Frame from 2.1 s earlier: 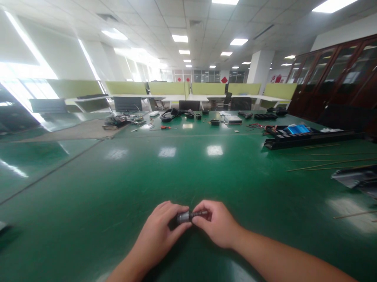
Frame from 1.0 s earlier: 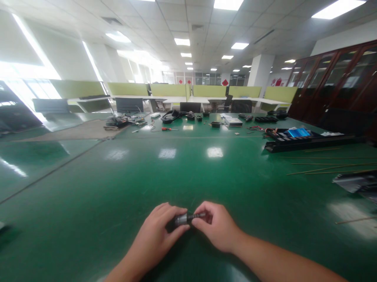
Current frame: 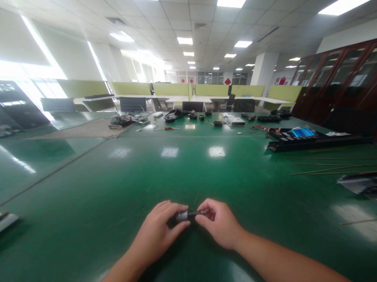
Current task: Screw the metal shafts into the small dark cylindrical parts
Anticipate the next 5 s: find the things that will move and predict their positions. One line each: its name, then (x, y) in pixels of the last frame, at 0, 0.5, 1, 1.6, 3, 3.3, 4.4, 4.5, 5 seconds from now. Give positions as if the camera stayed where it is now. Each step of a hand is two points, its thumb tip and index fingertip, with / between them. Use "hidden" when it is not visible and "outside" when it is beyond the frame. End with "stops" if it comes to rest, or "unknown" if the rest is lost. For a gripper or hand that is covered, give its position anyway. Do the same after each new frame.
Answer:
dark and silver cylindrical part with shaft: (183, 215) (182, 215) (182, 216) (181, 215) (178, 214) (177, 214) stops
left hand: (186, 223)/(187, 213) (186, 222)/(188, 213) (186, 222)/(187, 212) (186, 222)/(186, 211) (183, 221)/(184, 211) (183, 219)/(183, 211) (182, 219)/(182, 210) stops

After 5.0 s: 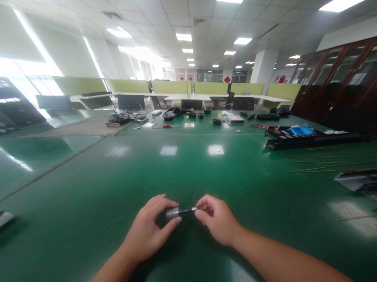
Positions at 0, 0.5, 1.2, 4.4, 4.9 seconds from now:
dark and silver cylindrical part with shaft: (173, 213) (163, 206) (163, 204) hidden hidden
left hand: (178, 219)/(177, 210) (171, 209)/(167, 200) (171, 207)/(167, 199) unknown
right hand: (197, 213)/(197, 211) (196, 213)/(196, 210) (195, 213)/(195, 211) (194, 213)/(190, 232) (195, 213)/(191, 232)

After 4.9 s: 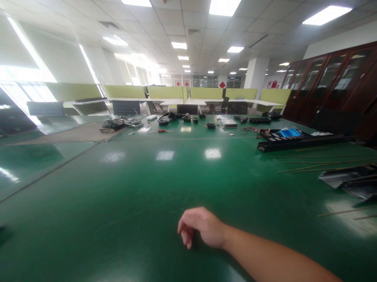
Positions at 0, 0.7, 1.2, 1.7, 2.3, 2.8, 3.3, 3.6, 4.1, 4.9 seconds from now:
dark and silver cylindrical part with shaft: hidden (166, 196) (174, 213) stops
right hand: (183, 215)/(181, 234) (189, 212)/(190, 203) (190, 223)/(187, 205) (188, 222)/(184, 215) (186, 219)/(184, 217) (186, 222)/(185, 219) (187, 219)/(186, 218) stops

